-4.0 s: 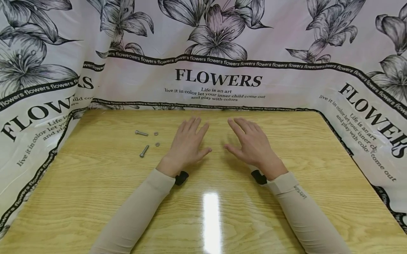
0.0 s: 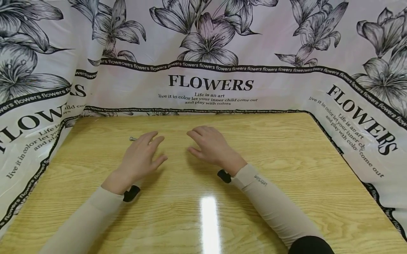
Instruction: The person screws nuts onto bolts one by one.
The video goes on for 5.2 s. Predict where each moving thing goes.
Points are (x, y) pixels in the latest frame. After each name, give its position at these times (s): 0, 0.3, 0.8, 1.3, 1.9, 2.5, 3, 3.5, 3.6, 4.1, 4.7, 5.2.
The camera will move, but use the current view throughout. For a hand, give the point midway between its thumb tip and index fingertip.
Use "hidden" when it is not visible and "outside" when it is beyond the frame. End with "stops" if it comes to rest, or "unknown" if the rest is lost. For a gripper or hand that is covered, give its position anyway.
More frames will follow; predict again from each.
left hand: (169, 147) (165, 148) (161, 149) (154, 151) (149, 153) (146, 157) (145, 159) stops
right hand: (192, 140) (188, 140) (182, 140) (176, 141) (169, 144) (164, 145) (157, 147) (155, 150) (156, 150) (155, 151) (157, 152) (160, 153)

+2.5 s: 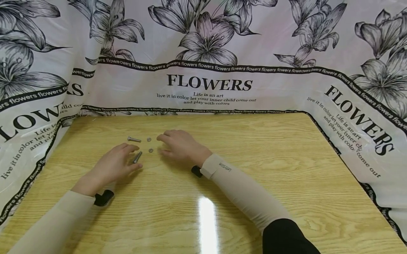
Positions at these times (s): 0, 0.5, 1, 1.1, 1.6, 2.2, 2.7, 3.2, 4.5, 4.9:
silver bolt: (137, 158) (137, 158) (137, 158) (137, 158) (138, 158) (138, 157) (138, 158) (140, 158) (152, 153) (159, 150)
small silver hex nut: (151, 150) (151, 150) (151, 150) (151, 150) (150, 150) hidden hidden hidden (169, 147) (177, 147)
left hand: (144, 157) (143, 159) (144, 160) (144, 160) (144, 160) (143, 159) (142, 160) (142, 161) (153, 153) (161, 152)
right hand: (163, 145) (156, 147) (154, 150) (154, 150) (153, 151) (155, 152) (158, 153) (161, 151) (173, 148) (181, 147)

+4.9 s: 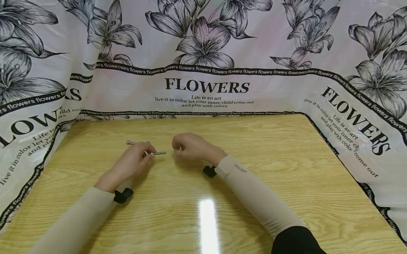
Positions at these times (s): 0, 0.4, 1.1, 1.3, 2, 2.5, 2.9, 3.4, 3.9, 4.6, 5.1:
silver bolt: (158, 153) (166, 152) (180, 149) (183, 148) (190, 144) (191, 143) stops
small silver hex nut: (175, 150) (184, 146) (196, 143) (199, 142) (203, 139) (203, 140) (201, 140) (200, 142) stops
left hand: (159, 155) (168, 153) (181, 150) (185, 148) (191, 144) (190, 142) stops
right hand: (179, 150) (187, 147) (198, 144) (201, 143) (207, 140) (206, 140) (205, 141) (203, 142) stops

